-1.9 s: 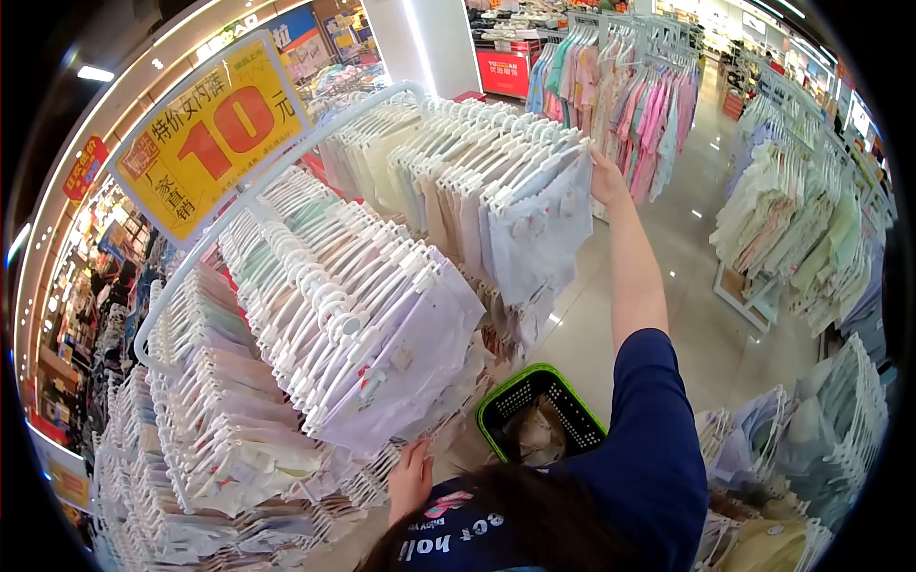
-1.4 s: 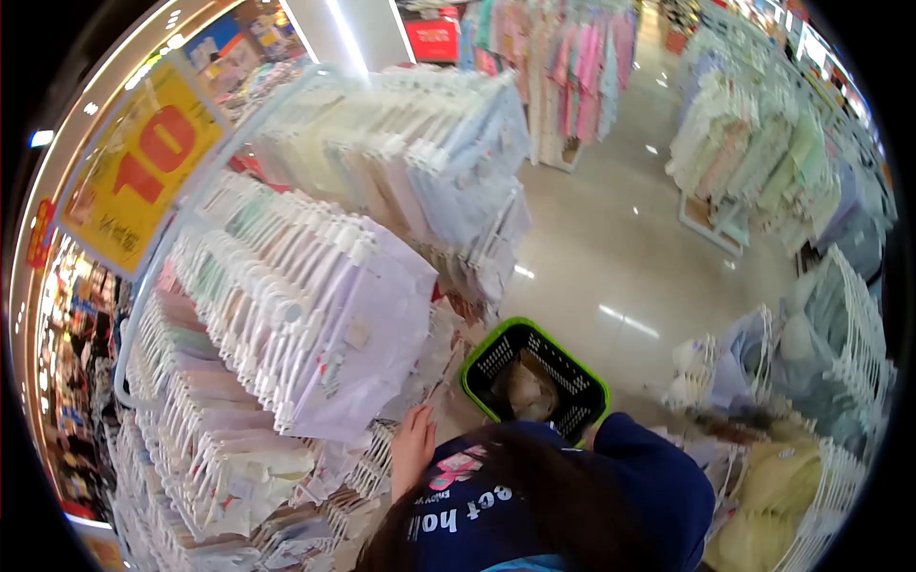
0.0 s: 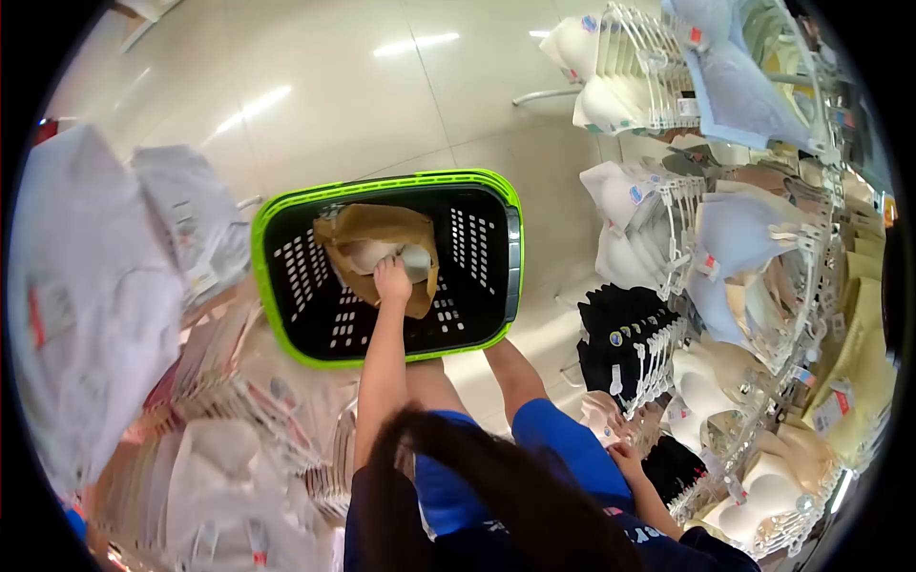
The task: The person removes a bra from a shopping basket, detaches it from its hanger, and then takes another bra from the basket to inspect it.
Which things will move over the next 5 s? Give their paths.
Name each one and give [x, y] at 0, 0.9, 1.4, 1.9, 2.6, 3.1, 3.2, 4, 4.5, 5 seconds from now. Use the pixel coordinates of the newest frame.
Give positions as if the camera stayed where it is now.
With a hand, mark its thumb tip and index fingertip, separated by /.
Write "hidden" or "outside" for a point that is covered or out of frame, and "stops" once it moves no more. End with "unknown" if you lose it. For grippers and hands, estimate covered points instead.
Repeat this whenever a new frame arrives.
pale mint-white bra: [414, 262] [397, 265] [429, 488] outside outside outside outside outside [641, 568] outside
left hand: [403, 268]/[398, 260] [398, 287]/[395, 276] [434, 518]/[422, 497] outside outside outside outside outside outside/[647, 571] outside
right hand: [607, 450]/[605, 452] [590, 466]/[587, 467] [542, 447]/[540, 427] outside outside outside outside outside/[651, 567] [640, 565]/[642, 558] outside

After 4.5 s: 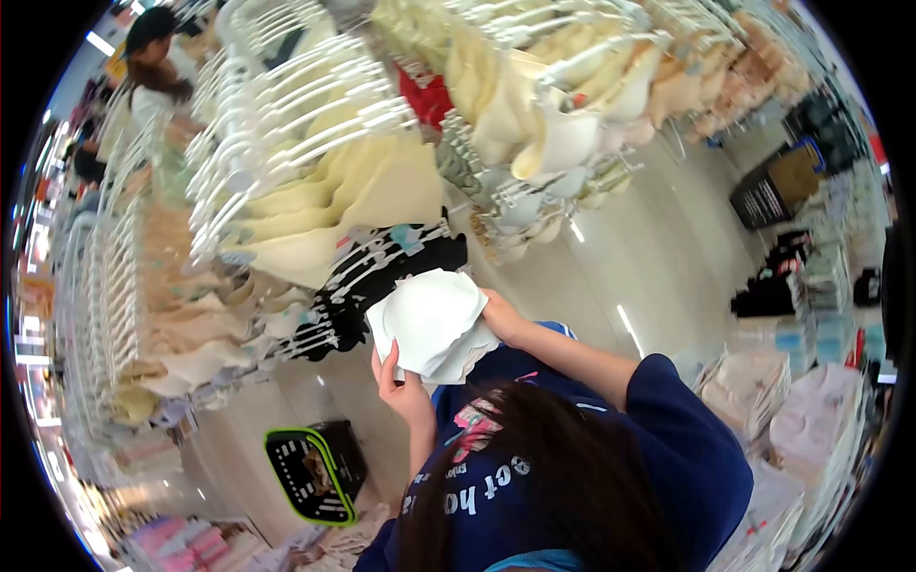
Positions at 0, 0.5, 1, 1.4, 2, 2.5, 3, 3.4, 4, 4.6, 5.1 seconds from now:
pale mint-white bra: [432, 325] [497, 310] [538, 305] [551, 302] [581, 271] [725, 219] [758, 258] [745, 232] [757, 212] [691, 202] [675, 220]
left hand: [410, 357]/[399, 340] [432, 299]/[442, 289] [468, 248]/[485, 238] [459, 253]/[472, 241] [504, 295]/[507, 288] [617, 250]/[624, 221] [664, 254]/[665, 246] [664, 270]/[654, 271] [647, 311]/[649, 278] [608, 249]/[607, 227] [536, 238]/[543, 231]
right hand: [466, 294]/[447, 295] [567, 303]/[551, 285] [606, 339]/[599, 320] [650, 347]/[645, 327] [651, 250]/[660, 212] [772, 234]/[760, 197] [820, 239]/[813, 195] [808, 221]/[800, 183] [791, 174]/[781, 135] [772, 147]/[759, 106] [753, 168]/[745, 147]

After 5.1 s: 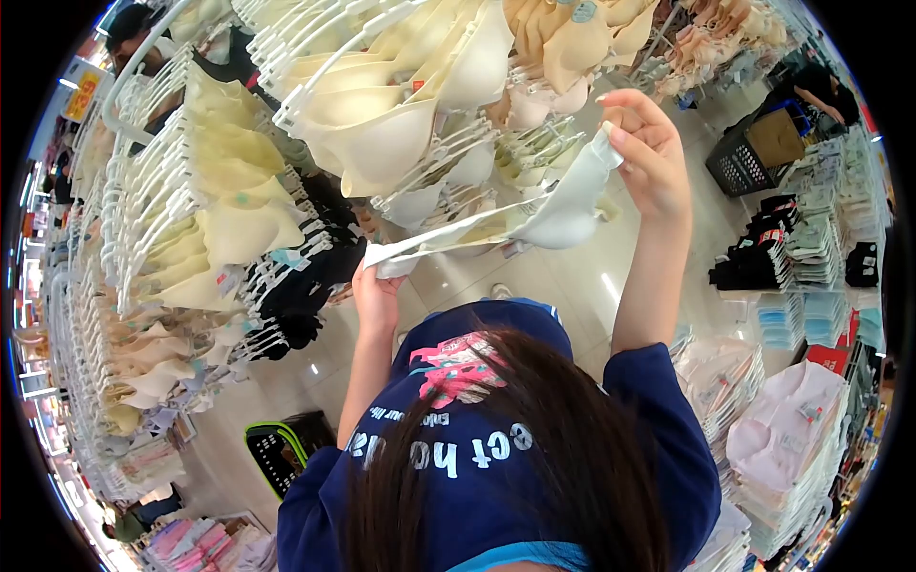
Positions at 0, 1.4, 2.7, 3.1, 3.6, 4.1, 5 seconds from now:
pale mint-white bra: [508, 222] [484, 240] [390, 282] [352, 319] [291, 374] [292, 421] [392, 353]
white plastic clip hanger: hidden hidden [461, 166] [448, 245] [390, 288] [373, 387] [424, 336]
left hand: [371, 255]/[382, 245] [397, 255]/[404, 249] [370, 312]/[352, 300] [309, 321]/[305, 317] [258, 391]/[247, 388] [260, 398]/[249, 406] [382, 327]/[373, 305]
right hand: [611, 131]/[597, 100] [560, 225]/[554, 211] [496, 164]/[497, 159] [486, 261]/[491, 258] [382, 309]/[377, 307] [296, 374]/[283, 364] [377, 324]/[377, 310]

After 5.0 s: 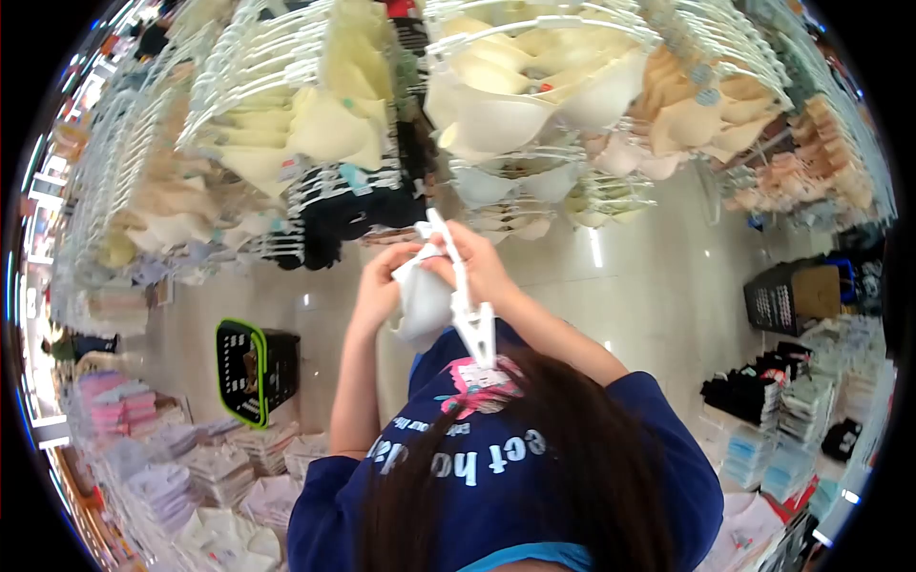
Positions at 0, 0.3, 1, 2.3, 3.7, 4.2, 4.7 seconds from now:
pale mint-white bra: [421, 297] [435, 307] [466, 303] [509, 306] [492, 301] [492, 290] [481, 272]
white plastic clip hanger: [461, 293] [457, 290] [464, 298] [503, 286] [521, 270] [521, 252] [523, 231]
left hand: [420, 273]/[422, 249] [432, 284]/[436, 265] [447, 272]/[447, 259] [501, 306]/[504, 300] [466, 287]/[465, 287] [471, 276]/[468, 261] [446, 259]/[449, 244]
right hand: [425, 263]/[431, 251] [442, 269]/[436, 259] [464, 274]/[462, 257] [516, 290]/[505, 260] [505, 280]/[502, 268] [498, 267]/[494, 250] [571, 230]/[575, 205]

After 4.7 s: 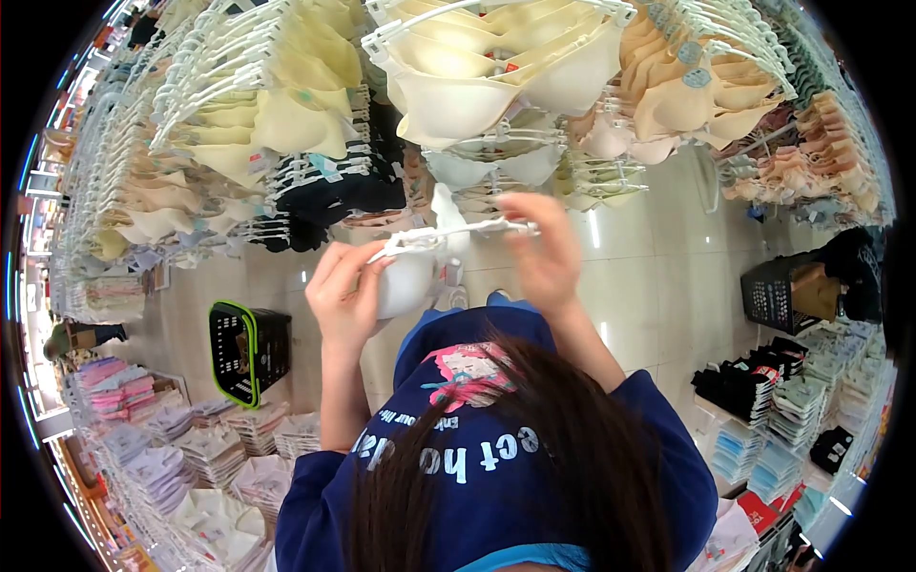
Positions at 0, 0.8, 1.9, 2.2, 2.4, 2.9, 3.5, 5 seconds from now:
pale mint-white bra: [415, 272] [346, 335] [349, 307] [342, 319] [334, 320] [296, 317] [264, 264] [265, 272]
white plastic clip hanger: [455, 230] [389, 278] [354, 266] [357, 275] [340, 275] [277, 271] [249, 268] [244, 231]
left hand: [381, 258]/[380, 244] [261, 346]/[249, 341] [233, 349]/[233, 347] [229, 339]/[221, 334] [216, 343]/[210, 337] [150, 353]/[149, 335] [147, 313]/[146, 297] [195, 282]/[202, 268]
right hand: [508, 228]/[512, 202] [347, 256]/[342, 275] [448, 286]/[419, 267] [436, 319]/[412, 301] [431, 307]/[417, 294] [440, 343]/[420, 326] [414, 209]/[424, 201] [337, 281]/[333, 287]

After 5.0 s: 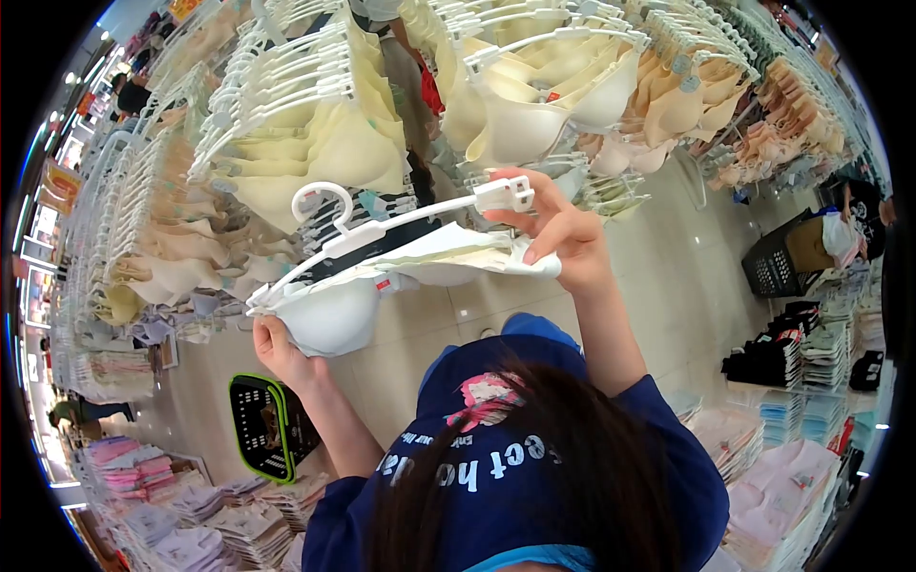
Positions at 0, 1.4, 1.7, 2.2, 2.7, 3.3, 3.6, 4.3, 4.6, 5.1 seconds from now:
pale mint-white bra: [394, 279] [645, 326] [651, 315] [673, 301] [671, 291] [649, 293] [648, 286] [639, 259] [642, 258] [653, 261]
white plastic clip hanger: [365, 233] [586, 324] [606, 316] [647, 264] [638, 252] [609, 247] [604, 237] [589, 203] [595, 194] [624, 203]
left hand: [266, 316]/[272, 301] [625, 305]/[651, 265] [611, 304]/[641, 263] [662, 286]/[673, 268] [658, 280]/[661, 268] [631, 275]/[630, 262] [629, 262]/[634, 251] [614, 235]/[620, 225] [621, 228]/[623, 220] [650, 229]/[651, 218]
right hand: [526, 254]/[530, 257] [649, 305]/[646, 297] [669, 307]/[670, 303] [681, 284]/[681, 276] [683, 270]/[688, 263] [658, 270]/[658, 262] [658, 260]/[658, 249] [640, 261]/[632, 246] [647, 262]/[648, 248] [657, 268]/[658, 267]

